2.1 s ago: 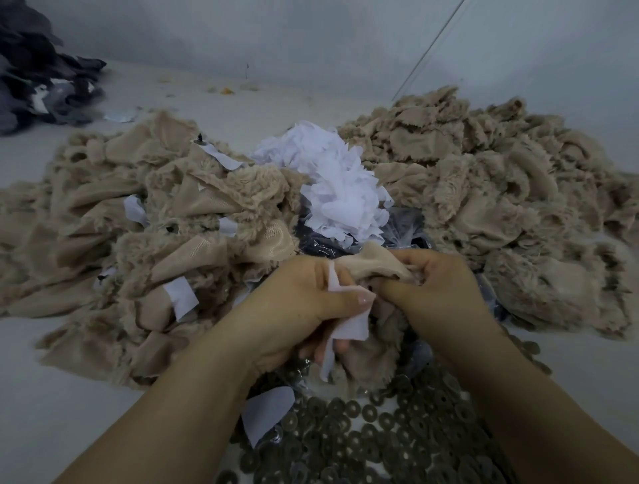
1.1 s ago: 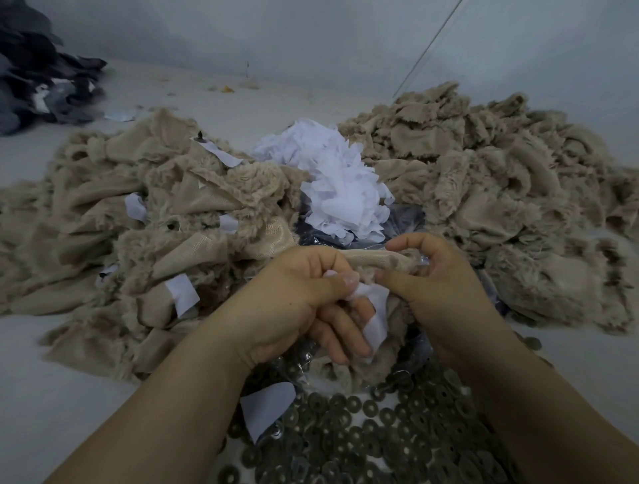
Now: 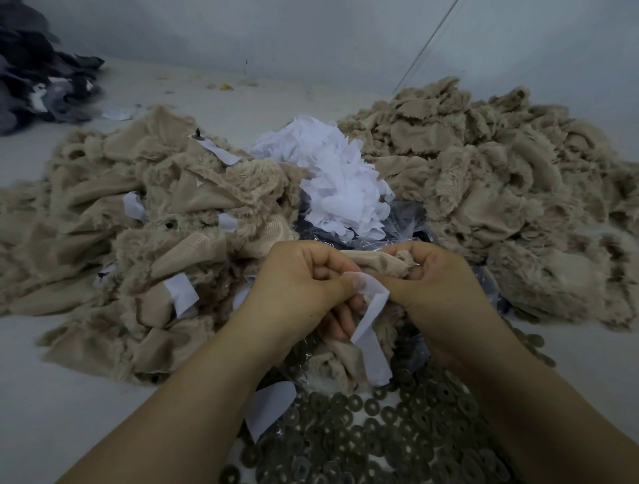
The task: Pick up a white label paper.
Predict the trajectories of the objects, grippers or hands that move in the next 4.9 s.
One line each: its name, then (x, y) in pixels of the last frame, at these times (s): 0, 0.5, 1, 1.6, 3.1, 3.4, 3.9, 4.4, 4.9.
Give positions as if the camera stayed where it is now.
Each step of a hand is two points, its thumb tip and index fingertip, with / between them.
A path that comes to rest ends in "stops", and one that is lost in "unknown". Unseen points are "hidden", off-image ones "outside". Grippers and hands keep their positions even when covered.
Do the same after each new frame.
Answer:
tan plush fabric piece: (349, 344) (359, 327) (365, 322) (367, 325) (374, 349) (377, 351) stops
white label strip: (369, 324) (374, 256) (346, 292) (347, 292) (371, 326) (378, 320) stops
left hand: (358, 277)/(360, 284) (330, 226)/(342, 222) (343, 266)/(320, 275) (353, 263)/(354, 270) (362, 287)/(360, 302) (358, 280)/(362, 297) (359, 274)/(369, 298) (360, 281)/(361, 298) (361, 278)/(364, 299)
right hand: (358, 278)/(372, 263) (360, 281)/(372, 264) (369, 276)/(376, 261) (368, 275)/(377, 262) (360, 272)/(368, 262) (367, 267)/(378, 257) (367, 264)/(380, 258) (372, 264)/(375, 260) (364, 267)/(377, 259)

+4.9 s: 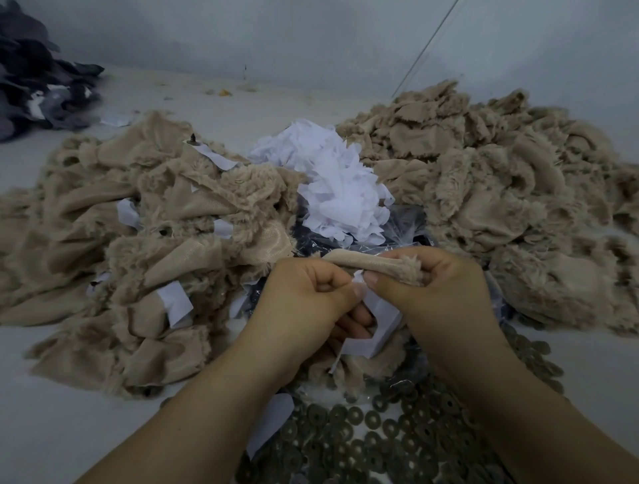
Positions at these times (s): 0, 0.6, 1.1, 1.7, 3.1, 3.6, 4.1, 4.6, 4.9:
tan plush fabric piece: (379, 357) (378, 365) (364, 340) (372, 356) (362, 331) (350, 307) (362, 318) (357, 329) (359, 355)
white label strip: (379, 327) (382, 328) (384, 330) (390, 329) (362, 342) (344, 338) (358, 346) (371, 337) (366, 324)
left hand: (360, 285)/(363, 306) (350, 291)/(361, 312) (358, 278)/(357, 285) (348, 290)/(381, 273) (341, 301)/(367, 300) (321, 309)/(351, 310) (337, 309)/(363, 307) (355, 301)/(357, 290) (354, 290)/(355, 286)

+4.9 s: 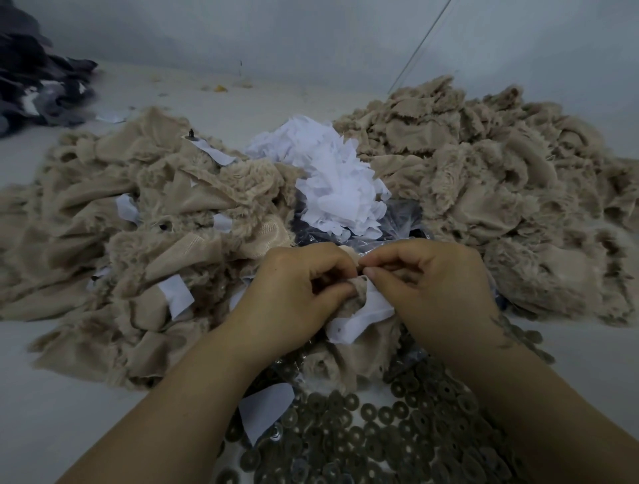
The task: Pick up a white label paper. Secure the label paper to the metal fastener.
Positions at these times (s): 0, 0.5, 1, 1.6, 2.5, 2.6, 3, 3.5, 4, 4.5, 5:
tan plush fabric piece: (357, 344) (354, 342) (358, 338) (364, 332) (363, 290) (364, 292) (375, 298) (380, 303) (380, 311) (380, 308) (378, 306)
white label strip: (364, 314) (354, 308) (351, 309) (354, 300) (389, 245) (389, 245) (393, 236) (398, 246) (399, 250) (373, 248) (375, 249)
left hand: (352, 282)/(353, 278) (346, 276)/(360, 265) (347, 275)/(355, 263) (348, 264)/(352, 263) (353, 252)/(358, 238) (355, 252)/(364, 254) (352, 257)/(357, 272) (360, 248)/(352, 266) (384, 264)/(365, 282) (355, 259)/(349, 267) (361, 267)/(351, 267)
right hand: (369, 269)/(361, 261) (353, 277)/(354, 258) (355, 276)/(353, 263) (356, 267)/(352, 257) (384, 240)/(352, 244) (384, 240)/(353, 247) (376, 242)/(349, 257) (369, 248)/(343, 257) (369, 247)/(348, 270) (359, 256)/(336, 263) (360, 258)/(337, 268)

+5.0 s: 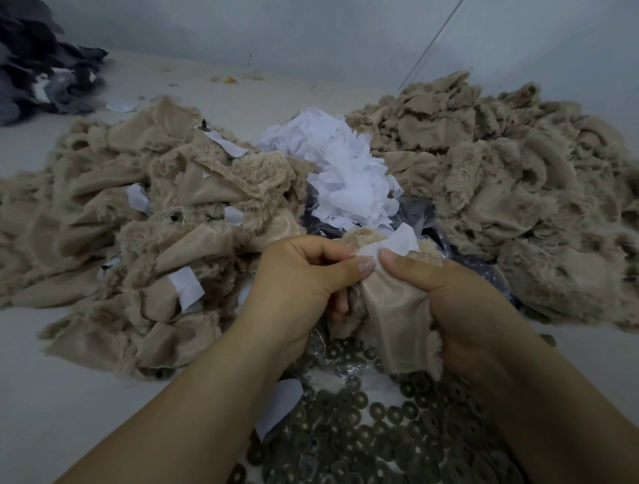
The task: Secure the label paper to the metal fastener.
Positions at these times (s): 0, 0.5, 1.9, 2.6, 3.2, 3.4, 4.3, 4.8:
tan plush fabric piece: (391, 304) (392, 302) (361, 285) (369, 290) (375, 295) (372, 299) (376, 306) (381, 305)
white label strip: (389, 247) (381, 248) (352, 230) (362, 237) (370, 242) (370, 242) (377, 248) (385, 247)
left hand: (376, 265)/(365, 263) (364, 267)/(356, 262) (334, 249)/(332, 247) (350, 261)/(343, 258) (358, 258)/(353, 265) (361, 258)/(354, 267) (362, 266)/(352, 274) (363, 266)/(356, 278)
right hand: (374, 255)/(349, 264) (396, 265)/(417, 305) (387, 301)/(376, 287) (372, 296)/(354, 272) (369, 272)/(362, 261) (366, 273)/(363, 277) (366, 263)/(374, 291) (371, 266)/(361, 274)

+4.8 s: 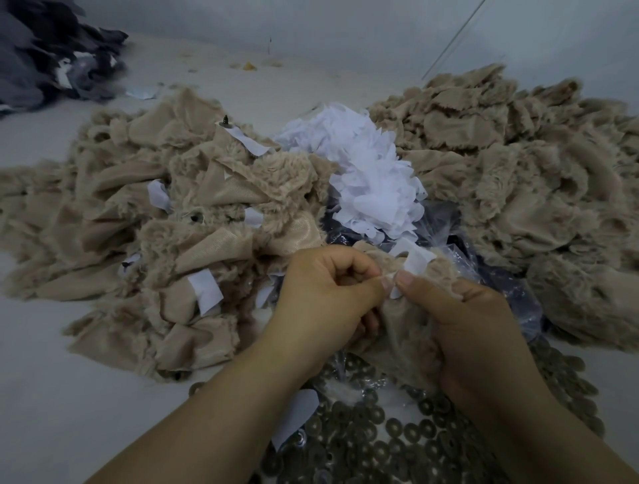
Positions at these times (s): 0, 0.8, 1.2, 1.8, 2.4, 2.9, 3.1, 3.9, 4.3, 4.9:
tan plush fabric piece: (404, 321) (410, 317) (415, 322) (425, 321) (414, 322) (416, 323) (413, 326) (427, 326) (423, 328) (432, 323)
white label strip: (411, 261) (412, 263) (404, 267) (421, 268) (418, 269) (418, 269) (415, 271) (424, 270) (418, 269) (427, 261)
left hand: (387, 279)/(379, 291) (372, 271)/(388, 255) (396, 283)/(401, 260) (395, 282)/(398, 272) (381, 269)/(388, 278) (406, 279)/(389, 281) (398, 275)/(389, 278) (421, 280)/(408, 280) (394, 281)/(395, 275) (424, 296)/(422, 308)
right hand: (397, 282)/(385, 287) (408, 275)/(387, 270) (409, 279)/(385, 280) (418, 278)/(404, 310) (414, 282)/(399, 303) (409, 275)/(403, 306) (408, 276)/(416, 318) (407, 281)/(410, 301) (404, 286)/(399, 298) (416, 273)/(393, 292)

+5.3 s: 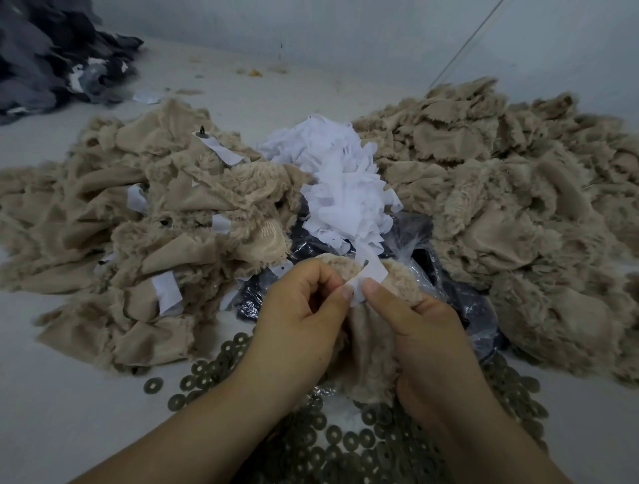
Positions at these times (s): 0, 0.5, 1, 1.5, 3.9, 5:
right hand: (364, 285)/(347, 291) (359, 290)/(349, 289) (361, 288)/(352, 304) (362, 287)/(352, 298) unknown

